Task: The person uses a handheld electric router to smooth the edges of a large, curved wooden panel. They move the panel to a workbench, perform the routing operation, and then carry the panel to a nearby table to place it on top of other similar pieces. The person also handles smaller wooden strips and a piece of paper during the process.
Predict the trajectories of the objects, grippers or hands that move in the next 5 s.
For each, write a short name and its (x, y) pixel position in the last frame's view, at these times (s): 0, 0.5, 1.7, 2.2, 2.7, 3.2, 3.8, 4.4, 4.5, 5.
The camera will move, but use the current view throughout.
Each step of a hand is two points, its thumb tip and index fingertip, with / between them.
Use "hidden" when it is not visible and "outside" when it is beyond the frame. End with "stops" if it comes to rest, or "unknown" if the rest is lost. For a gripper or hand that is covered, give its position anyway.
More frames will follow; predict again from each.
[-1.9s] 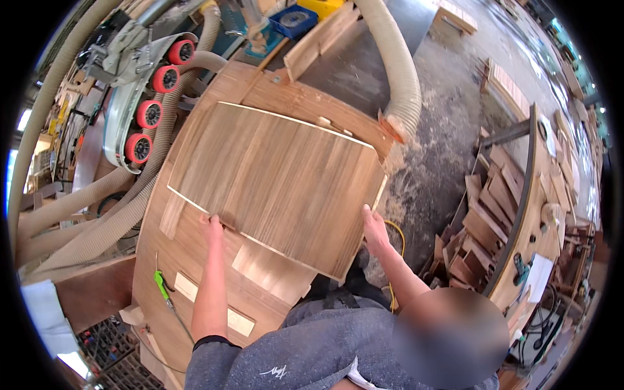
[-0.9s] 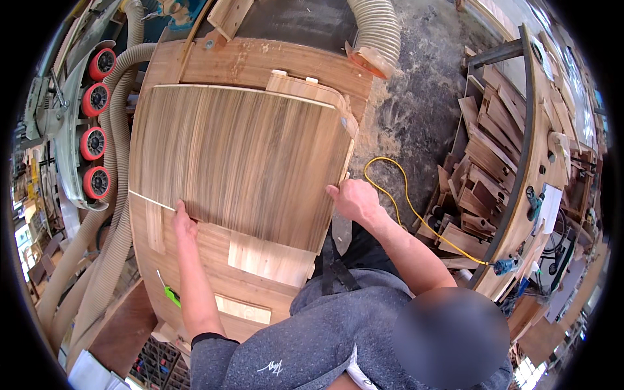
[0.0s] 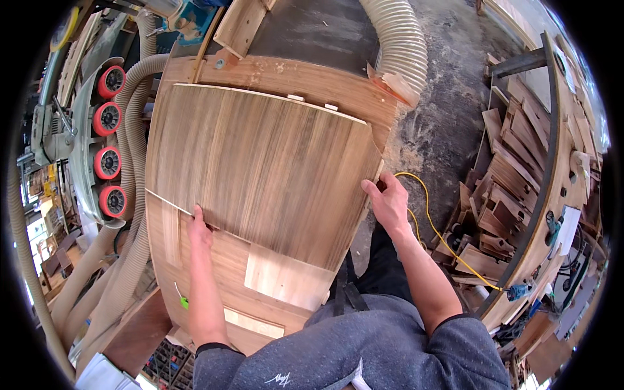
blue handheld router with yellow cord: (522, 291) (522, 291) (522, 291) (525, 292) (514, 281) (521, 287) (526, 314) (513, 310) (512, 310) (510, 302)
left hand: (195, 205)/(200, 206) (194, 208)/(200, 208) (211, 191)/(190, 193) (329, 195)/(319, 197) (402, 215)/(390, 213) (535, 287)/(538, 272) (541, 312)/(535, 307) (534, 304)/(532, 301) (534, 302)/(526, 301) (539, 291)/(526, 296)
right hand: (367, 183)/(374, 180) (366, 183)/(373, 182) (397, 203)/(396, 200) (516, 283)/(519, 289) (513, 276)/(508, 280) (509, 287)/(525, 286) (509, 311)/(525, 294) (488, 311)/(505, 296) (485, 314)/(503, 297) (482, 304)/(496, 289)

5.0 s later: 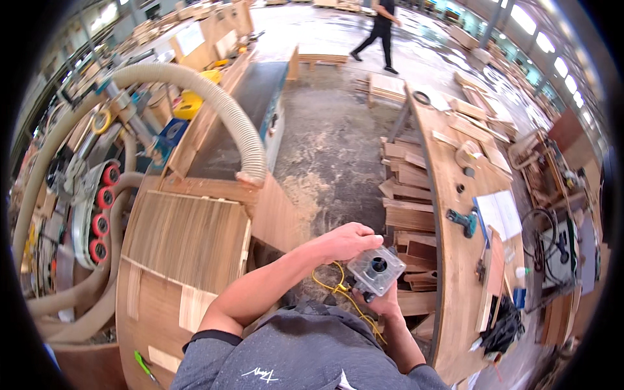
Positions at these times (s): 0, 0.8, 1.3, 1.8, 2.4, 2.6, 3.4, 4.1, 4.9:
blue handheld router with yellow cord: (374, 272) (405, 244) (420, 248) (432, 255) (430, 253) (426, 257) (408, 264) (390, 257) (394, 253)
left hand: (381, 239)/(374, 252) (369, 246)/(378, 230) (396, 265)/(388, 233) (408, 268)/(399, 240) (407, 257)/(404, 230) (400, 236)/(403, 230) (384, 229)/(390, 226) (375, 252)/(372, 245) (381, 249)/(373, 243)
right hand: (355, 291)/(362, 274) (363, 271)/(370, 250) (366, 268)/(389, 247) (376, 271)/(396, 254) (376, 279)/(391, 255) (375, 283)/(386, 255) (369, 283)/(376, 259) (360, 274)/(381, 257) (365, 270)/(371, 254)

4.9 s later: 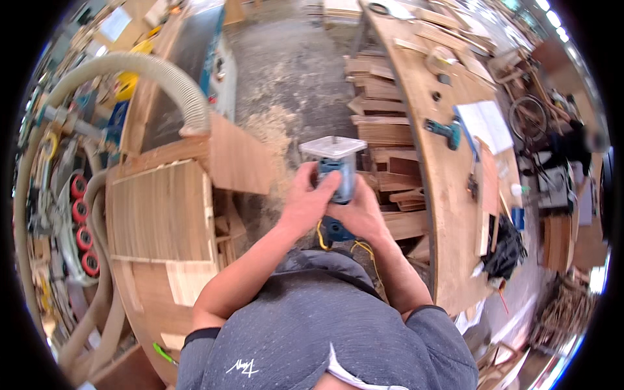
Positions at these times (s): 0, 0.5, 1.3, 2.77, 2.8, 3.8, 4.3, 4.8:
blue handheld router with yellow cord: (334, 180) (312, 175) (232, 137) (237, 82) (235, 81) (204, 59) (207, 40) (195, 42)
left hand: (338, 174)/(330, 167) (325, 211)/(323, 187) (254, 147)/(244, 136) (249, 84)/(237, 89) (247, 81)/(236, 87) (215, 50)/(205, 66) (216, 29)/(211, 43) (207, 30)/(199, 45)
right hand: (321, 202)/(329, 181) (313, 201)/(326, 173) (279, 153)/(276, 140) (349, 65)/(350, 66) (344, 62)/(345, 64) (163, 37)/(153, 37) (154, 52)/(149, 57) (151, 36)/(154, 40)

